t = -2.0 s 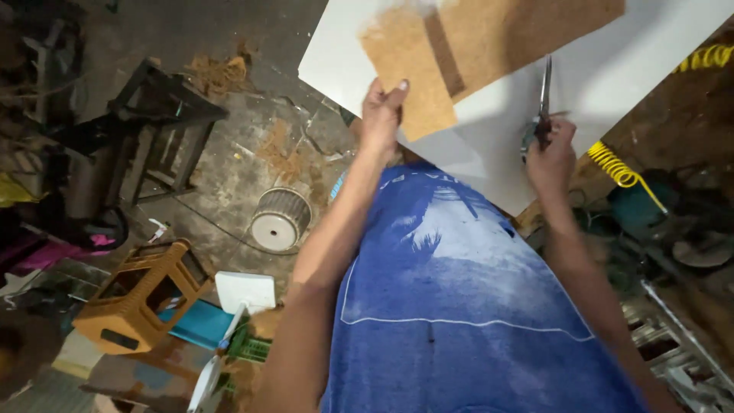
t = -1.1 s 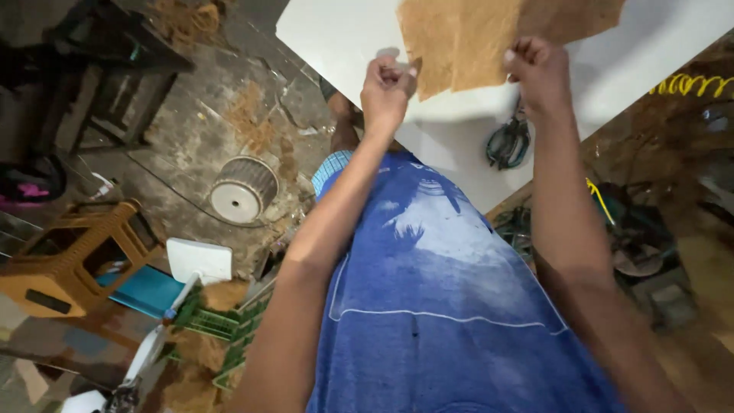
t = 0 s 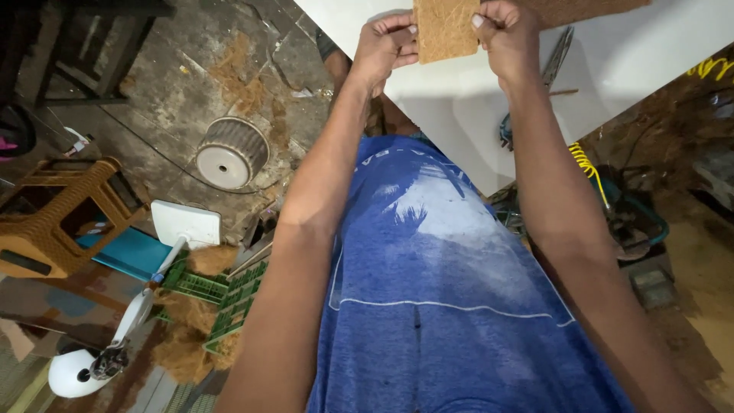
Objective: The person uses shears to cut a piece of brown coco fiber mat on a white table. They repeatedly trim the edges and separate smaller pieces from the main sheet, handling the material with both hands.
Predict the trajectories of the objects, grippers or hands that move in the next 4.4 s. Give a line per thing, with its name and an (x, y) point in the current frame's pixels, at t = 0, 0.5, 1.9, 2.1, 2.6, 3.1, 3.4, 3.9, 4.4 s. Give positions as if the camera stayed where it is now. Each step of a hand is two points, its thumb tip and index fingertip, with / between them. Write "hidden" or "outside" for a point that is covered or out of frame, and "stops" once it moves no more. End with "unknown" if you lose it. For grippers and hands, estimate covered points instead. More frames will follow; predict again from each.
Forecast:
large brown coco fiber sheet: (562, 10) (559, 9) (553, 13) (551, 15) (549, 14) (544, 18) (528, 26) (518, 32) (520, 31)
small rectangular coco fiber piece stack: (447, 25) (446, 26) (444, 28) (443, 29) (443, 30) (441, 30) (437, 34) (433, 36) (435, 28)
left hand: (418, 28)/(422, 20) (417, 29)/(420, 22) (415, 31)/(421, 22) (415, 32)/(419, 21) (420, 21)/(422, 14) (423, 27)/(422, 37) (422, 27)/(419, 40) (422, 29)/(424, 33) (430, 31)/(421, 22)
right hand: (476, 17)/(479, 32) (472, 19)/(477, 31) (471, 19)/(472, 25) (471, 18)/(477, 21) (475, 21)/(486, 25) (479, 29)/outside (433, 67)/(452, 25) (445, 60)/(453, 16) (444, 59)/(456, 22)

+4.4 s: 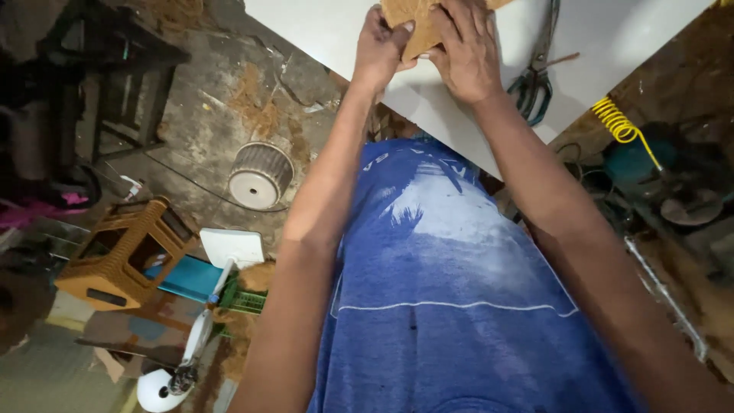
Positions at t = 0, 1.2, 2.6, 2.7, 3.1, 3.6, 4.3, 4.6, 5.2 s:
teal-handled metal shears: (539, 62) (535, 70) (427, 60) (426, 61) (426, 62) (429, 61) (419, 66) (419, 63) (422, 58)
large brown coco fiber sheet: (495, 3) outside outside outside outside outside outside outside (459, 4)
small rectangular coco fiber piece stack: (413, 19) outside outside outside outside (384, 11) (377, 26) stops
left hand: (409, 24)/(401, 16) (400, 8)/outside (389, 5)/outside (388, 5)/outside (393, 10)/outside (371, 2)/(361, 14) (375, 8)/outside (373, 9)/outside (381, 18)/outside
right hand: (426, 49)/(433, 9) (518, 101)/(540, 96) (434, 88)/(439, 99) (431, 91)/(437, 98) (427, 93)/(435, 97) (433, 95)/(444, 100) (428, 99)/(441, 101) (427, 103)/(439, 103) (426, 97)/(441, 96)

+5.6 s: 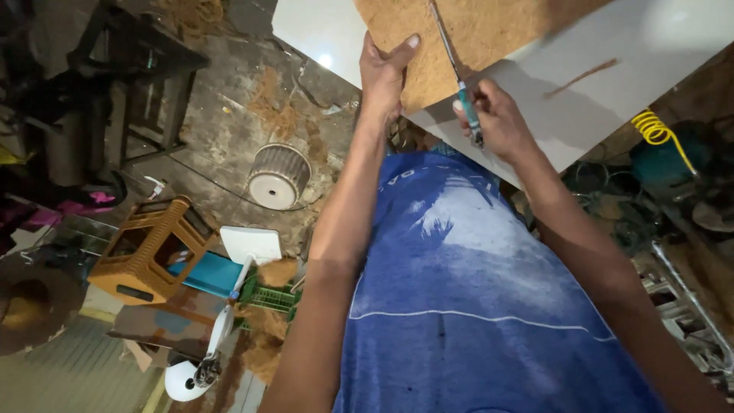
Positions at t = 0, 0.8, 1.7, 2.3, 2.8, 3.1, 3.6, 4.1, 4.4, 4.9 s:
teal-handled metal shears: (458, 78) (463, 69) (463, 67) (463, 64) (459, 58) (459, 56) (457, 60) (457, 63) (457, 59) (457, 56)
large brown coco fiber sheet: (499, 29) (515, 23) outside outside outside outside outside outside outside outside
left hand: (416, 41)/(395, 21) (402, 35)/(413, 27) (407, 31)/(404, 11) (411, 31)/(407, 12) (407, 34)/(401, 18) stops
right hand: (455, 108)/(471, 107) (460, 107)/(472, 100) (456, 103)/(473, 99) (458, 98)/(474, 95) (454, 97)/(472, 59) (454, 91)/(466, 83) (456, 97)/(472, 91) (458, 97)/(474, 91) (461, 92)/(471, 81) (464, 91)/(472, 83)

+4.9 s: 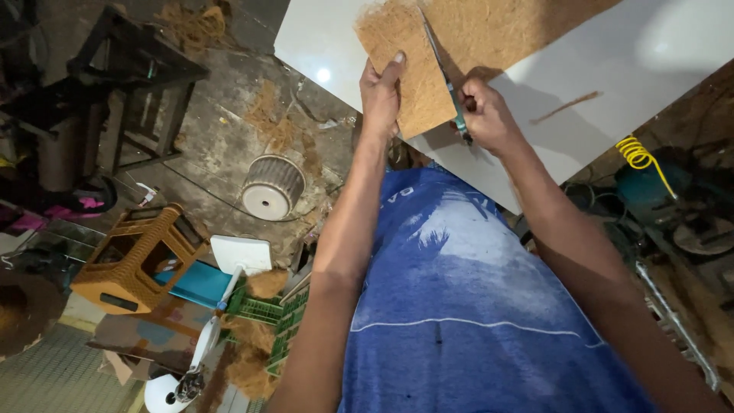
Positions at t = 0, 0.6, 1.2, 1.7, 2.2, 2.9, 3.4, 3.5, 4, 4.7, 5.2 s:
teal-handled metal shears: (447, 80) (447, 61) (443, 52) (477, 145) (542, 120) (534, 119) (533, 119) (532, 123) (531, 110) (501, 145) (501, 145)
small rectangular coco fiber piece stack: (407, 69) (314, 105) (306, 107) (332, 48) (352, 29) outside outside outside outside (295, 3) (277, 68)
left hand: (401, 57)/(399, 45) (304, 95)/(298, 72) (295, 110)/(283, 107) (317, 70)/(310, 63) (339, 46)/(336, 41) outside outside outside outside outside (260, 87)/(233, 27)
right hand: (454, 113)/(461, 107) (457, 101)/(461, 98) (437, 87)/(444, 87) (493, 183)/(488, 169) (523, 153)/(538, 153) (504, 150)/(525, 152) (502, 151)/(523, 153) (499, 158)/(524, 156) (499, 129)/(511, 116) (311, 112)/(299, 92) (330, 99)/(356, 106)

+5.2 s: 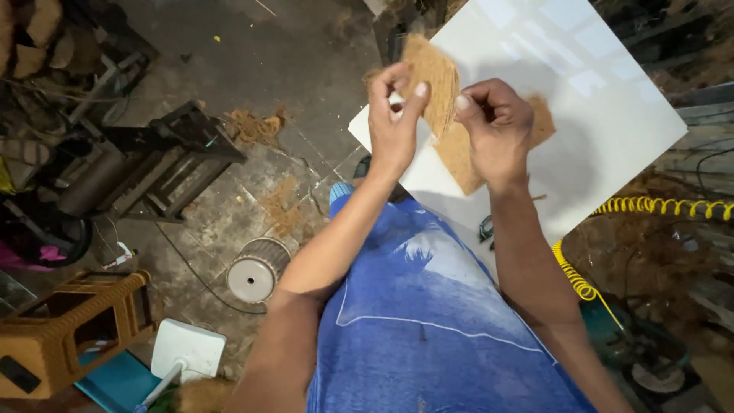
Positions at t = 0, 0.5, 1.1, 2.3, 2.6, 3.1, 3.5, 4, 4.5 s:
large brown coco fiber sheet: (505, 135) (505, 135) (505, 135) (505, 135) (505, 135) (483, 149) (483, 143) (506, 134) (499, 136)
small rectangular coco fiber piece stack: (431, 83) (447, 93) (452, 89) (458, 104) (473, 149) (525, 146) (513, 143) (472, 147) (450, 150)
left hand: (421, 88)/(407, 69) (439, 111)/(435, 90) (446, 124)/(439, 91) (429, 125)/(424, 102) (475, 149)/(480, 149) (453, 172)/(444, 169) (452, 183)/(448, 177) (437, 148)/(437, 149) (429, 148)/(433, 143)
right hand: (459, 94)/(463, 106) (467, 101)/(463, 104) (454, 100)/(461, 104) (501, 127)/(499, 121) (517, 177)/(520, 176) (536, 169)/(540, 165) (527, 169)/(529, 162) (492, 167)/(497, 164) (464, 161)/(465, 159)

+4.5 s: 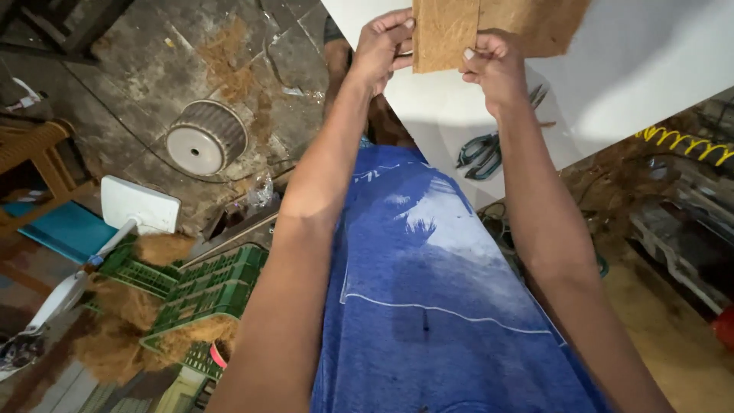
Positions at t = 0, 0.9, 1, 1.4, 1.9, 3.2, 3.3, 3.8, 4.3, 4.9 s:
large brown coco fiber sheet: (522, 23) (517, 24) (517, 24) (516, 24) (516, 25) (524, 39) (520, 39) (512, 38) (516, 52) (517, 50)
small rectangular coco fiber piece stack: (446, 31) (443, 33) (442, 32) (442, 32) (441, 34) (435, 25) (434, 22) (437, 21) (447, 40) (445, 44)
left hand: (416, 23)/(424, 14) (414, 23)/(424, 14) (413, 20)/(424, 15) (412, 23)/(422, 15) (422, 25)/(420, 18) (440, 50)/(429, 41) (436, 47)/(427, 38) (446, 34)/(429, 28) (446, 44)/(436, 50) (439, 45)/(440, 45)
right hand: (462, 51)/(464, 48) (461, 50)/(464, 46) (460, 50)/(465, 44) (458, 51)/(460, 48) (456, 51)/(458, 46) (455, 63)/(462, 79) (451, 65)/(458, 79) (467, 80)/(458, 65) (483, 76)/(488, 64) (472, 69)/(479, 77)

